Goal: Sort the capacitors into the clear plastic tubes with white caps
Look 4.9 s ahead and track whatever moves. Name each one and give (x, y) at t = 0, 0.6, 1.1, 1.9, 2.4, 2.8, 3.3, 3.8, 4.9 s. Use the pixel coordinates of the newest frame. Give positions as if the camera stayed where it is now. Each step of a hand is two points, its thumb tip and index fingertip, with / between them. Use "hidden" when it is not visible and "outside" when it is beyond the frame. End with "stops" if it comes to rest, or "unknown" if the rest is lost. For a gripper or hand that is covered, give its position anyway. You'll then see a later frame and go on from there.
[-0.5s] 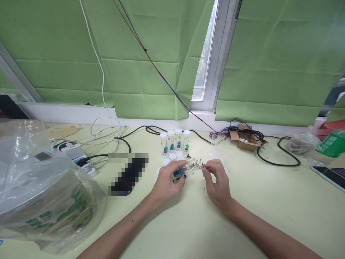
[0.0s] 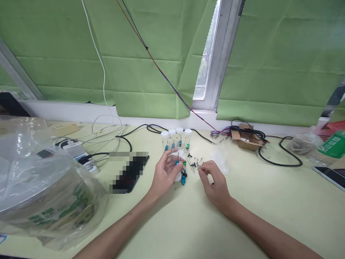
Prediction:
clear plastic tube with blue capacitor: (174, 163) (167, 157) (171, 167) (173, 165) (178, 169) (179, 174) (182, 182) (186, 185) (189, 186)
white tube cap: hidden hidden hidden hidden (191, 173) (198, 169) (206, 162) (202, 165) (205, 180)
left hand: (183, 162)/(179, 151) (171, 162)/(169, 162) (172, 173)/(172, 172) (180, 168)/(175, 166) (193, 173)/(186, 171) (177, 153)/(189, 162) (191, 168)/(194, 173) (195, 174)/(200, 174) (196, 186)/(190, 195)
right hand: (202, 171)/(200, 174) (191, 184)/(186, 185) (191, 183)/(186, 185) (192, 179)/(188, 178) (190, 180)/(190, 171) (198, 172)/(194, 163) (208, 163)/(207, 159) (204, 169)/(199, 159) (200, 174)/(201, 184)

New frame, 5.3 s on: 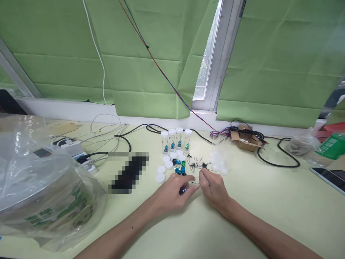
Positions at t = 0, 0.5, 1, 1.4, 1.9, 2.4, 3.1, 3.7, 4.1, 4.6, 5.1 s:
clear plastic tube with blue capacitor: (189, 187) (190, 187) (193, 186) (192, 186) (189, 185) (196, 150) (195, 145) stops
white tube cap: (205, 181) hidden hidden hidden (201, 170) (201, 136) (196, 134) stops
left hand: (197, 187)/(190, 195) (195, 187)/(191, 194) (196, 186)/(192, 192) (196, 185)/(191, 191) (189, 171)/(190, 190) (179, 166)/(186, 171) (191, 178)/(194, 189) (189, 175)/(193, 175) (171, 164)/(172, 167) (177, 166)/(175, 172) (178, 167)/(178, 175)
right hand: (201, 175)/(204, 186) (200, 175)/(205, 185) (201, 171)/(203, 182) (200, 169)/(201, 180) (193, 172)/(192, 167) (194, 139)/(196, 135) (192, 138)/(197, 136) (193, 144)/(196, 140) (208, 180)/(211, 182) (207, 176)/(206, 174) (182, 181)/(182, 180)

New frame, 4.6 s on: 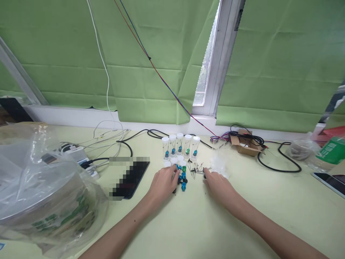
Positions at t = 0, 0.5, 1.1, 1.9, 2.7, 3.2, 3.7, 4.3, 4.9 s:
blue capacitor: (184, 187) (184, 184) (188, 185) (191, 182) stops
left hand: (178, 171)/(176, 177) (180, 172)/(179, 181) (183, 176)/(182, 181) (185, 185)/(184, 192) (184, 165)/(181, 168) (186, 169)/(184, 171) (183, 172)/(181, 169) (180, 177)/(185, 174) (182, 177)/(186, 175)
right hand: (208, 181)/(207, 179) (183, 186)/(183, 185) (187, 187)/(186, 185) (191, 183)/(187, 181) (188, 181)/(187, 181) (188, 182)/(186, 182) (191, 177)/(188, 173) (196, 173)/(191, 170) (193, 173)/(191, 175)

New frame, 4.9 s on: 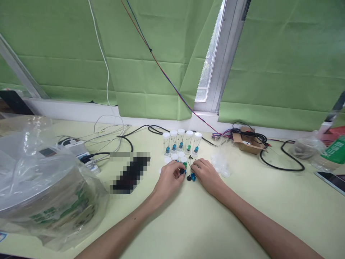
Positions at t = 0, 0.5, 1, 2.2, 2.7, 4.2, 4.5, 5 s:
black cylindrical capacitor: (182, 171) (182, 171) (182, 171) (180, 169) (182, 171) (182, 170) (186, 175) (188, 178)
left hand: (182, 173)/(186, 171) (182, 173)/(186, 171) (183, 173)/(186, 171) (182, 172)/(185, 169) (184, 173)/(187, 171) (186, 172)/(186, 170) (191, 178)/(192, 174) (194, 180)/(195, 178)
right hand: (193, 170)/(192, 171) (195, 170)/(193, 171) (199, 166)/(193, 169) (204, 164)/(198, 163) (201, 175)/(196, 172) (202, 171)/(198, 172) (201, 172)/(198, 172) (200, 171)/(195, 172)

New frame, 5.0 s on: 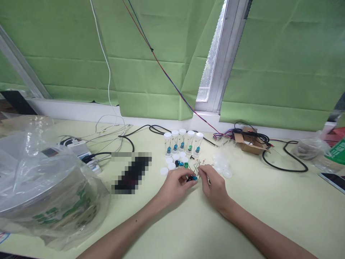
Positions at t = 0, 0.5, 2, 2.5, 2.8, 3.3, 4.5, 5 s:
black cylindrical capacitor: (189, 178) hidden (181, 171) (182, 173) (182, 171) (182, 172) (189, 178) (188, 177)
left hand: (196, 180)/(197, 178) (194, 173)/(193, 185) (184, 160)/(184, 165) (187, 163)/(187, 168) (185, 161)/(186, 167) (185, 161)/(187, 168) (192, 168)/(194, 177) (190, 167)/(192, 176)
right hand: (202, 172)/(197, 173) (201, 171)/(197, 166) (185, 189)/(180, 192) (183, 194)/(180, 199) (183, 192)/(182, 198) (189, 186)/(186, 192) (199, 174)/(196, 179) (198, 173)/(196, 177)

